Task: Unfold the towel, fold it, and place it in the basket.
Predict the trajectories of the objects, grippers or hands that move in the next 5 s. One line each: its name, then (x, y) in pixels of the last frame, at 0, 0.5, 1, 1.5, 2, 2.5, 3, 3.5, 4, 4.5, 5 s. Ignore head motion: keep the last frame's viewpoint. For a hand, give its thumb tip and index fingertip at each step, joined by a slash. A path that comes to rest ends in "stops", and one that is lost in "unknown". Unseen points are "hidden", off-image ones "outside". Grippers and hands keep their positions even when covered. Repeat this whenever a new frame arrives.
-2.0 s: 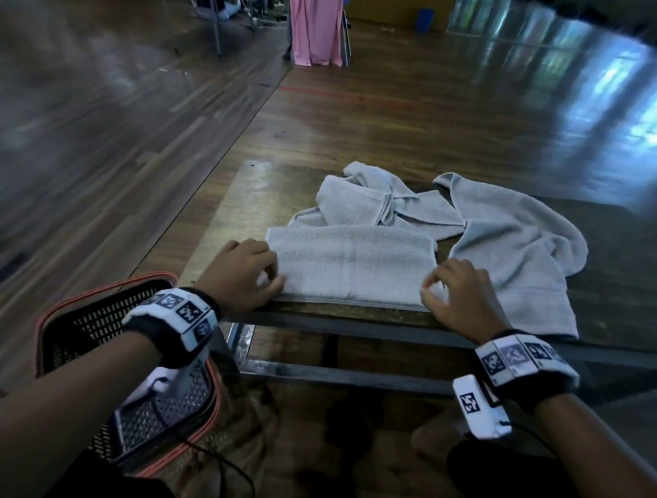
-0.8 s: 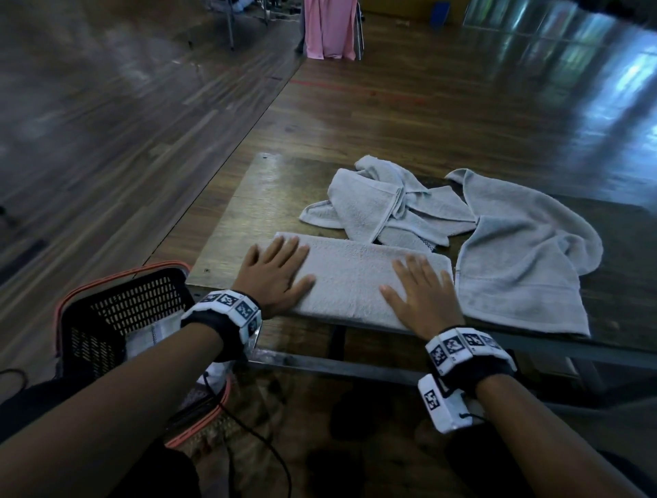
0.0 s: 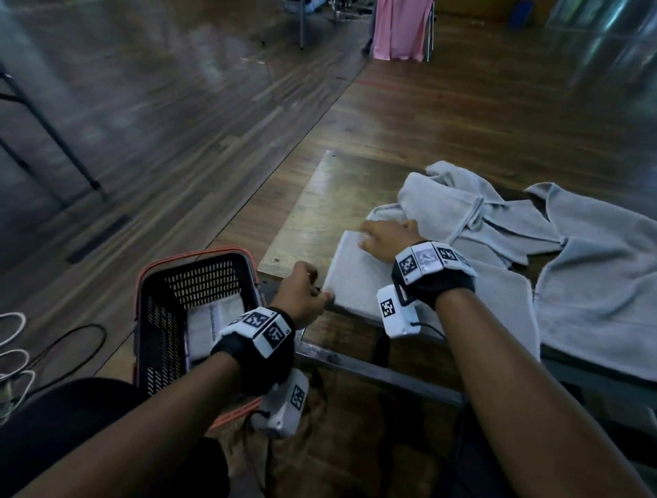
white towel with checkered stripe: (431, 298) (361, 238) (384, 267) (401, 272) (416, 293) (465, 289) (448, 308) (435, 311) (435, 309) (433, 309) (435, 300)
left hand: (335, 292)/(317, 276) (307, 209)/(303, 204) (381, 305)/(378, 293) (410, 327)/(416, 310) (424, 252)/(428, 237) (485, 249)/(467, 239) (430, 275)/(435, 269) (412, 262)/(397, 260) (411, 259)/(412, 255) (412, 250)/(415, 250) (415, 269)/(401, 239)
right hand: (360, 238)/(359, 229) (375, 159)/(373, 150) (433, 240)/(433, 245) (455, 253)/(451, 251) (454, 277)/(468, 279) (494, 317)/(497, 286) (504, 274)/(504, 269) (472, 277)/(475, 273) (473, 272)/(474, 275) (468, 273)/(473, 270) (461, 286)/(479, 265)

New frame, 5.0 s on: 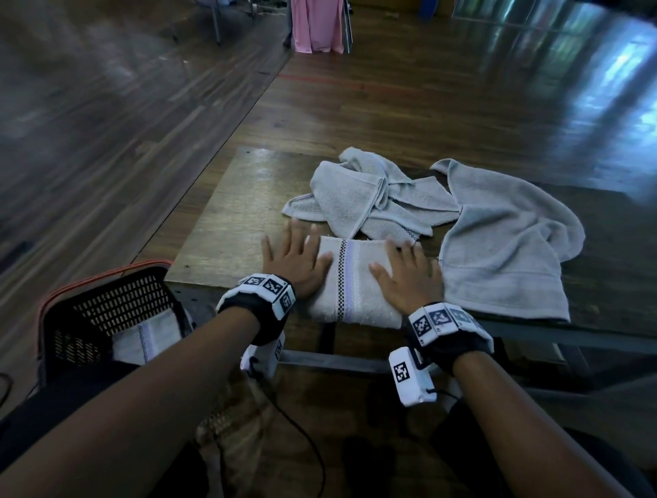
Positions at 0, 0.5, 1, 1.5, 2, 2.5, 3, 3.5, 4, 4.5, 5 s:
white towel with checkered stripe: (352, 280) (352, 283) (329, 383) (187, 458) (140, 359) (148, 339) (149, 340) (142, 345) (142, 345) hidden hidden
left hand: (328, 253)/(315, 227) (321, 268)/(303, 281) (289, 388)/(288, 390) (140, 482)/(148, 461) (108, 373)/(109, 372) (120, 352)/(112, 349) (135, 338)/(121, 326) (82, 332)/(66, 347) (125, 213)/(114, 208) (334, 198)/(331, 184) (362, 191)/(372, 179)
right hand: (373, 263)/(389, 241) (376, 274)/(402, 288) (376, 380)/(378, 351) (228, 423)/(219, 416) (166, 342)/(164, 344) (173, 323)/(176, 315) (154, 336)/(159, 315) (111, 331)/(138, 333) (247, 278)/(269, 280) (397, 212)/(401, 211) (377, 192)/(380, 194)

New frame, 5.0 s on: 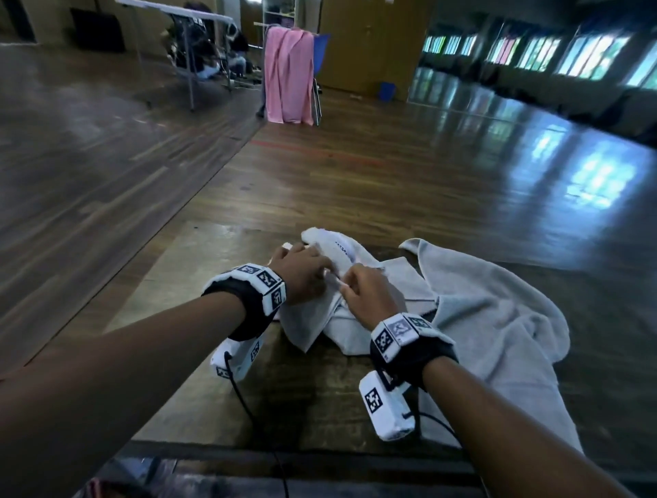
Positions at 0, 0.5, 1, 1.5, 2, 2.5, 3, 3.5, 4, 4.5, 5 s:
white towel with checkered stripe: (320, 287) (357, 314) (477, 166) hidden hidden (311, 337) hidden outside (381, 396) hidden outside
left hand: (323, 283)/(335, 267) (331, 272)/(317, 257) (349, 51)/(305, 24) unknown
right hand: (340, 285)/(344, 286) (456, 288)/(467, 289) outside unknown

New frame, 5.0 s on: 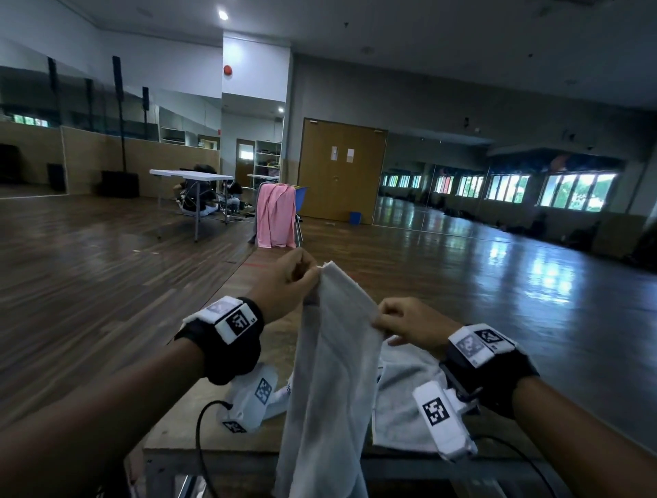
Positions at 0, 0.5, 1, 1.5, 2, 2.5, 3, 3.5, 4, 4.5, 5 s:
white towel with checkered stripe: (331, 385) (306, 375) (327, 325) (310, 320) (297, 405) (310, 392) (309, 395) (307, 396) (309, 390) (313, 337) (301, 390)
left hand: (319, 269)/(316, 274) (284, 229)/(287, 228) (252, 186)/(251, 186) (252, 204)/(254, 200) (215, 438)/(225, 431) (246, 412)/(252, 409) (240, 431)/(242, 430) (230, 467)/(233, 450) (235, 429)/(239, 424) (225, 320)/(230, 315) (225, 282)/(219, 285)
right hand: (369, 321)/(373, 327) (413, 339)/(412, 339) (420, 232)/(418, 228) (399, 217)/(395, 216) (360, 459)/(355, 453) (370, 407)/(367, 408) (386, 439)/(381, 431) (380, 447)/(370, 433) (380, 428)/(375, 423) (399, 322)/(397, 318) (399, 298)/(394, 296)

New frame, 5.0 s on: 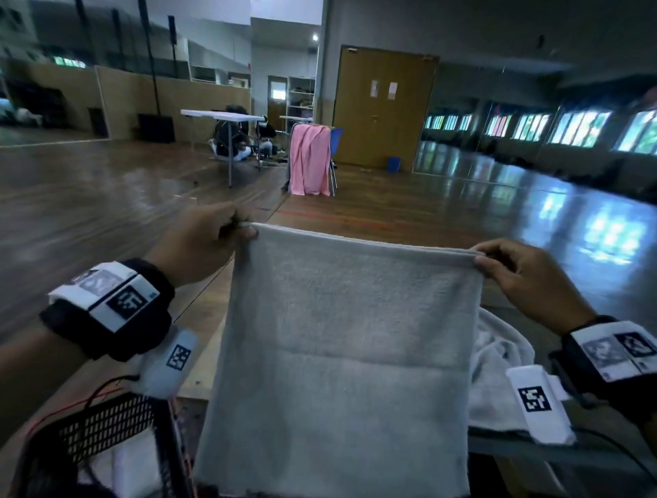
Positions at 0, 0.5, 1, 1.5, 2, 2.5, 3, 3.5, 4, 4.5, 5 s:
white towel with checkered stripe: (344, 365) (338, 383) (339, 374) (337, 365) (334, 367) (333, 382) (338, 384) (331, 372) (311, 365) (319, 369) (340, 396)
left hand: (251, 229)/(244, 233) (261, 334)/(265, 329) (266, 367)/(270, 366) (261, 355)/(267, 350) (256, 386)/(265, 377) (251, 394)/(257, 381) (255, 333)/(260, 328) (316, 381)/(317, 359) (305, 379)/(308, 365) (345, 445)/(348, 432) (346, 398)/(336, 398)
right hand: (474, 258)/(468, 254) (428, 349)/(426, 343) (411, 393)/(405, 385) (415, 377)/(411, 368) (414, 412)/(405, 398) (419, 421)/(413, 406) (432, 363)/(426, 360) (346, 381)/(353, 360) (371, 384)/(368, 368) (389, 394)/(395, 394) (403, 382)/(393, 371)

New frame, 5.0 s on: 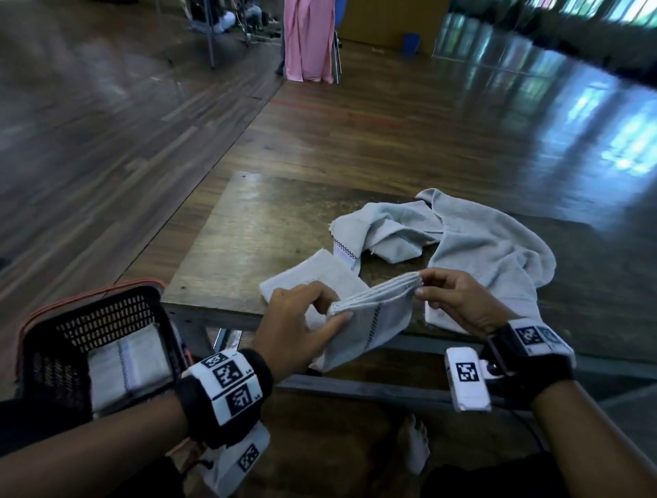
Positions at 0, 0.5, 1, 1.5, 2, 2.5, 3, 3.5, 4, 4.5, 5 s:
white towel with checkered stripe: (344, 308) (316, 298) (318, 297) (356, 317) (358, 322) (358, 318) (358, 319) (358, 316) (358, 313) (357, 324) (320, 477)
left hand: (352, 312)/(339, 311) (274, 281)/(263, 286) (269, 281)/(260, 282) (321, 262)/(325, 259) (325, 275)/(326, 275) (321, 267)/(321, 265) (338, 274)/(337, 276) (336, 266)/(342, 266) (334, 286)/(325, 261) (323, 310)/(309, 324) (281, 470)/(282, 470)
right hand: (416, 294)/(406, 282) (325, 245)/(328, 247) (320, 249)/(330, 257) (390, 287)/(396, 275) (391, 288)/(392, 281) (388, 278)/(388, 276) (391, 285)/(389, 281) (385, 277)/(386, 279) (388, 291)/(409, 268) (383, 310)/(406, 331) (361, 471)/(366, 457)

